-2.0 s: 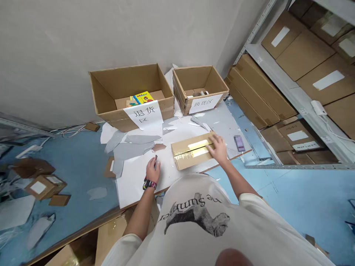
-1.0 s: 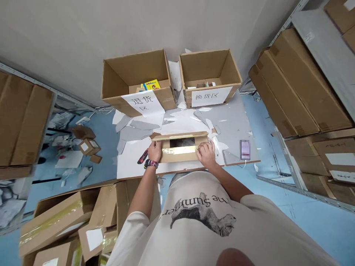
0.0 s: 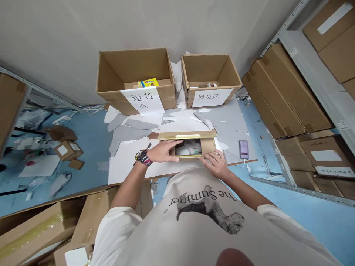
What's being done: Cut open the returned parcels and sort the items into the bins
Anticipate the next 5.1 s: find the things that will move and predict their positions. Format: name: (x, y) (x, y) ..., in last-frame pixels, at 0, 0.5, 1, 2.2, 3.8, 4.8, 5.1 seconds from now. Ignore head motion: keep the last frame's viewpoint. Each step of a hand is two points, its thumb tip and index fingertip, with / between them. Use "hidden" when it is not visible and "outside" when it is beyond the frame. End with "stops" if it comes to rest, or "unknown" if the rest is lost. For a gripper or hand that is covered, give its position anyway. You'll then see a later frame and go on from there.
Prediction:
taped cardboard parcel: (187, 146) (185, 145) (184, 148) (185, 148) (187, 133) stops
crumpled plastic packing wrap: (189, 149) (189, 149) (189, 149) (189, 149) (180, 137) (179, 135) (177, 134)
left hand: (180, 161)/(183, 142) (181, 153)/(181, 148) (179, 153)/(176, 150) (169, 166)/(162, 143) (173, 149)/(172, 148) stops
right hand: (204, 162)/(197, 158) (197, 157)/(200, 160) (195, 156)/(193, 155) (204, 148)/(205, 129) (191, 140)/(190, 136) (197, 140)/(189, 136) (188, 147)/(181, 138)

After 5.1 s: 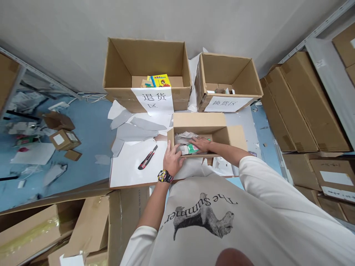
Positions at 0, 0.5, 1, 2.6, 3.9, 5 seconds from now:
taped cardboard parcel: (201, 140) (200, 139) (200, 139) (197, 142) (196, 125) (196, 125)
crumpled plastic packing wrap: (186, 139) (186, 142) (187, 142) (197, 142) (194, 127) (194, 127)
green and white product box: (190, 149) (196, 145) (195, 148) (223, 143) (206, 162) (207, 168)
left hand: (183, 158)/(183, 157) (182, 160)/(183, 159) (183, 159)/(183, 158) (196, 145)/(195, 140) (204, 168)/(202, 154) (201, 169)/(204, 165)
right hand: (195, 153)/(189, 143) (196, 151)/(192, 141) (198, 152)/(192, 144) (217, 151)/(222, 124) (202, 168)/(202, 155) (203, 171)/(206, 156)

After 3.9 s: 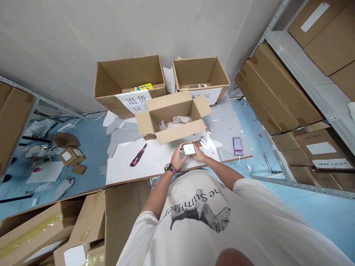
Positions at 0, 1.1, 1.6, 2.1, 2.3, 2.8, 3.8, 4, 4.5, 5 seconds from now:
green and white product box: (189, 150) (187, 155) (186, 151) (187, 152) (188, 152) (187, 152) (183, 153) (184, 154) (177, 163) (177, 163)
light blue bottle: hidden hidden hidden hidden hidden (188, 152) (184, 151) (184, 150) (178, 139) (177, 137)
left hand: (187, 156)/(184, 143) (185, 157)/(188, 153) (184, 154)/(187, 149) (186, 154)/(186, 149) (187, 156)/(187, 150) (189, 155)/(187, 150) (187, 155)/(185, 149) (187, 154)/(186, 147) (175, 127)/(170, 127) (180, 140)/(181, 128)
right hand: (186, 156)/(186, 146) (188, 159)/(188, 144) (198, 148)/(198, 144) (194, 154)/(191, 152) (192, 154)/(191, 152) (192, 151)/(190, 149) (190, 153)/(189, 148) (190, 152)/(190, 148) (185, 151)/(188, 138) (191, 139)/(190, 137)

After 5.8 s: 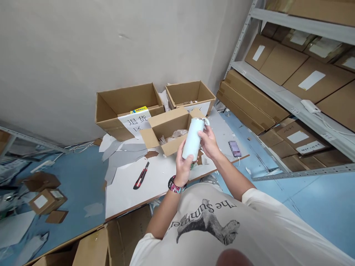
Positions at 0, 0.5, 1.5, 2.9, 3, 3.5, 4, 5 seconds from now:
green and white product box: (197, 160) (197, 160) (197, 160) (191, 160) (191, 160) (190, 159) (190, 160) (213, 95)
light blue bottle: (193, 139) (204, 140) (201, 151) (190, 161) (190, 160) hidden hidden hidden
left hand: (193, 154)/(186, 141) (197, 154)/(195, 144) (191, 143)/(188, 136) (184, 156)/(181, 155) (182, 155)/(180, 156) (188, 160)/(185, 157) (184, 163)/(186, 159) (211, 109)/(207, 100)
right hand: (197, 131)/(199, 119) (207, 132)/(201, 130) (200, 141)/(192, 136) (197, 161)/(194, 156) (197, 159)/(194, 155) (193, 160)/(191, 156) (194, 163)/(191, 157) (213, 107)/(208, 96)

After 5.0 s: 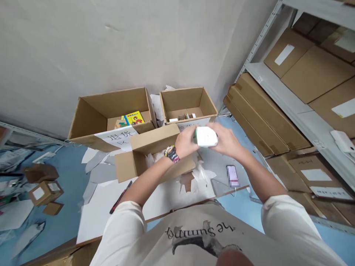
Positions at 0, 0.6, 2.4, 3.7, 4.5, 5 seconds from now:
taped cardboard parcel: (155, 154) (155, 154) outside hidden hidden hidden
crumpled plastic packing wrap: (155, 157) (155, 157) (316, 265) hidden hidden hidden
green and white product box: (205, 137) (201, 118) hidden hidden hidden hidden
left hand: (205, 142)/(201, 129) (202, 122)/(200, 116) (282, 236)/(269, 214) outside outside outside
right hand: (207, 143)/(202, 127) (201, 119)/(199, 115) outside (91, 253)/(98, 237) outside outside

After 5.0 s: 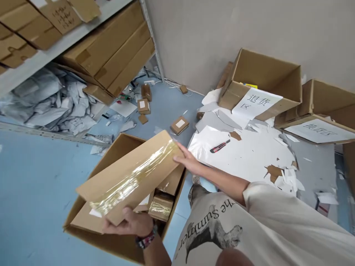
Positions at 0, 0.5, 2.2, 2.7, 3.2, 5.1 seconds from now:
long parcel with yellow tape: (132, 178) (260, 125) (266, 135) stops
brown parcel with glossy tape: (172, 180) (172, 180) (180, 172) (167, 179) (182, 156) (268, 150)
left hand: (142, 200)/(109, 203) (249, 152)/(232, 135) (143, 200)/(142, 200) unknown
right hand: (174, 156)/(173, 141) (287, 122)/(291, 116) (173, 157)/(179, 154) (168, 159)/(171, 152) (210, 138)/(205, 128) (305, 162)/(298, 160)

